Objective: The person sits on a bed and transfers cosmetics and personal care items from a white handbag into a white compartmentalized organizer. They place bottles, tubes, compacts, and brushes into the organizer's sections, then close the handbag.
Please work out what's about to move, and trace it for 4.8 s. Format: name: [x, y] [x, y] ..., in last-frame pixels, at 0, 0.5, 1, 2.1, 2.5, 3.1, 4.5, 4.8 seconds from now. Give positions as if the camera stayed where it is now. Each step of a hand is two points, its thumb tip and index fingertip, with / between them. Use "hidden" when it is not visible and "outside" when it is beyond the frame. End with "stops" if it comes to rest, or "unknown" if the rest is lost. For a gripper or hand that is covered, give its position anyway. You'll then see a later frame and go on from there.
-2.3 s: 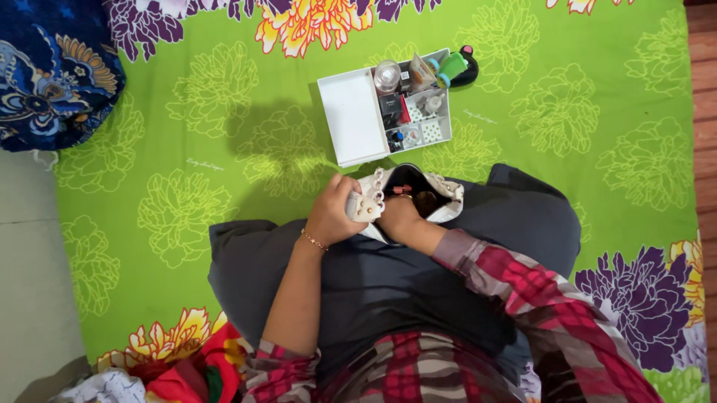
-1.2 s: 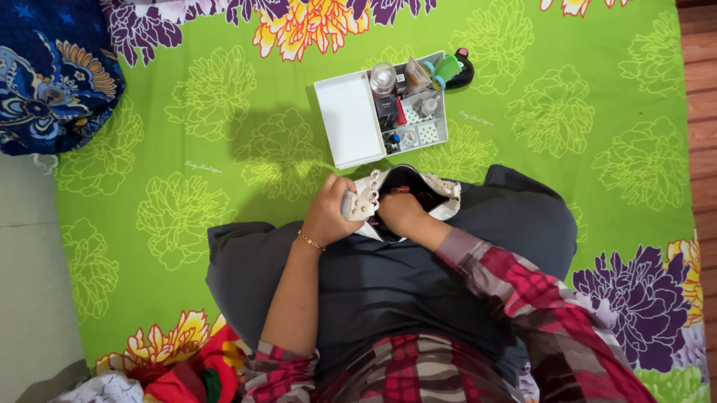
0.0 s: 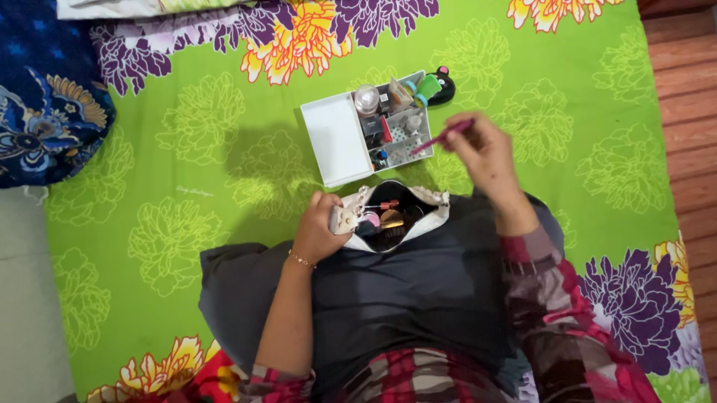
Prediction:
thin maroon makeup pencil: [441, 137] [435, 78] [425, 85] [420, 93] stops
brown bottle with gold band: [392, 223] [392, 223] [392, 223] hidden hidden hidden [409, 125] [421, 127]
left hand: [351, 226]/[339, 205] [350, 227]/[339, 202] [351, 228]/[339, 202] [355, 230]/[341, 209] [363, 244]/[341, 202] stops
right hand: [450, 134]/[449, 124] [444, 78]/[447, 69] [432, 80]/[433, 76] [380, 223]/[374, 220] [387, 228]/[387, 222] [385, 232]/[384, 223] [423, 141]/[432, 124] [425, 145]/[418, 131]

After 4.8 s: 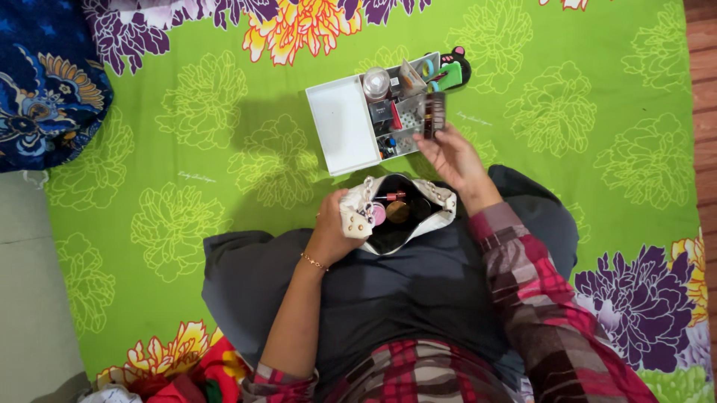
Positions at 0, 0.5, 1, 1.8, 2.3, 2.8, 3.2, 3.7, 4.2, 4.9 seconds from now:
brown bottle with gold band: [435, 115] [417, 114] [409, 115] [407, 111] [407, 111] [407, 111] [407, 111] [407, 111] [407, 111] hidden
right hand: [438, 134]/[431, 118] [415, 132]/[430, 116] [406, 130]/[419, 114] [408, 134]/[406, 126] [415, 134]/[406, 120] [420, 145]/[417, 137] [385, 227]/[380, 223] [359, 224]/[353, 219] [375, 227]/[371, 215] [366, 158]/[362, 140]

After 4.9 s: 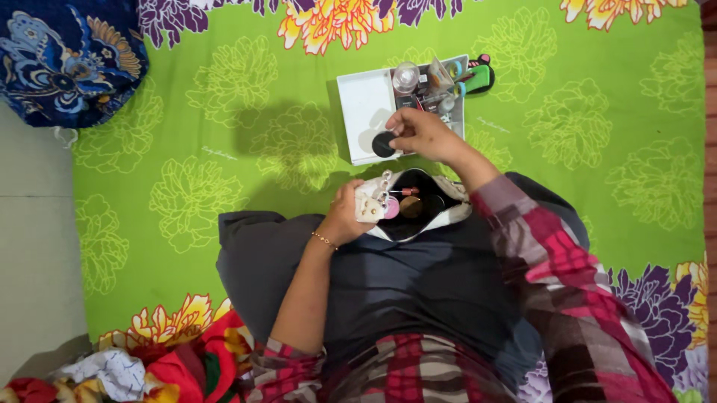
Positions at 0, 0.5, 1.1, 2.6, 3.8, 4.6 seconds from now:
round black compact: [384, 144] [362, 147] stops
right hand: [391, 146]/[389, 129] [369, 145]/[368, 134] [378, 140]/[373, 129] [400, 197]/[400, 192] [487, 111]/[491, 105] [470, 106]/[473, 97]

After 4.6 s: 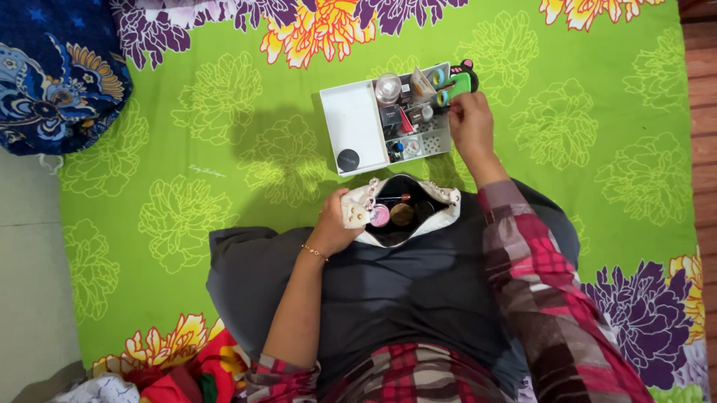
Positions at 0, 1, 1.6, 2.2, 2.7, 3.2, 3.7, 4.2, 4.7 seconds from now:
black lip crayon with coral end: hidden hidden hidden hidden hidden hidden [415, 190] [455, 124] [450, 120]
right hand: [452, 112]/[453, 104] [455, 112]/[459, 105] [395, 218]/[394, 211] [382, 208]/[388, 206] [382, 202]/[386, 199] [386, 212]/[389, 203] [425, 202]/[429, 184] [465, 128]/[471, 116] [456, 121]/[453, 110]

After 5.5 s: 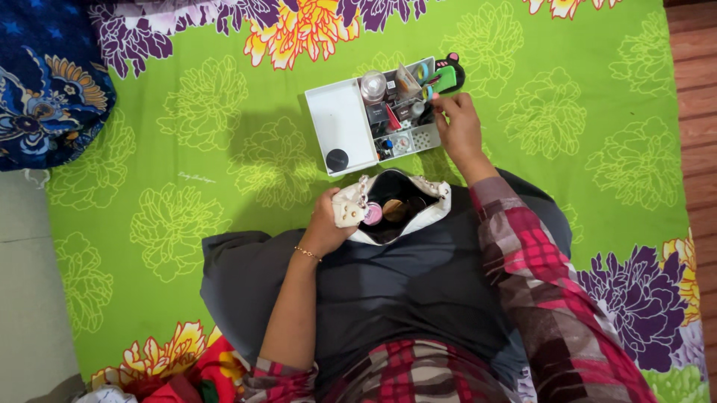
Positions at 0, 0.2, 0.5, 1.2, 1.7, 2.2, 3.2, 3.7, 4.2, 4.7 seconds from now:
jar with gold lid: [393, 209] [393, 209] [393, 209] hidden hidden hidden [323, 107] [315, 100] [315, 100] [321, 98]
right hand: [437, 115]/[435, 103] [437, 116]/[434, 103] [441, 116]/[438, 103] [370, 214]/[371, 207] [386, 200]/[387, 191] [389, 211]/[385, 192] [326, 125]/[321, 90] [315, 117]/[313, 88] [331, 113]/[324, 91] [406, 207]/[408, 208]

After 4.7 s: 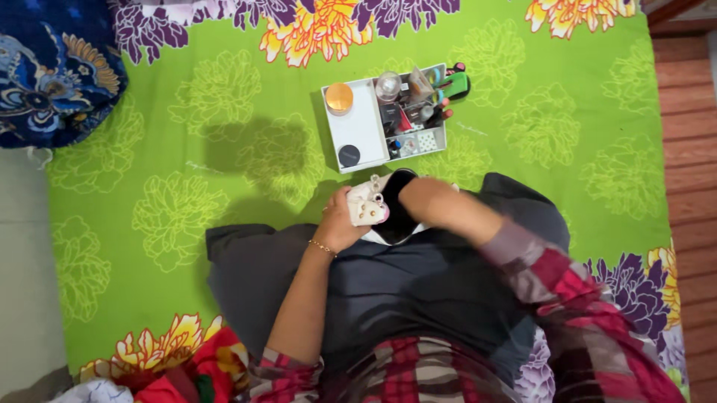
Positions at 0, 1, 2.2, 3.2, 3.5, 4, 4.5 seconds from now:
right hand: [413, 205]/[414, 207] [400, 204]/[399, 199] [365, 138]/[366, 105] [362, 118]/[360, 109] [375, 124]/[375, 106] [387, 213]/[392, 212] [375, 219]/[382, 208]

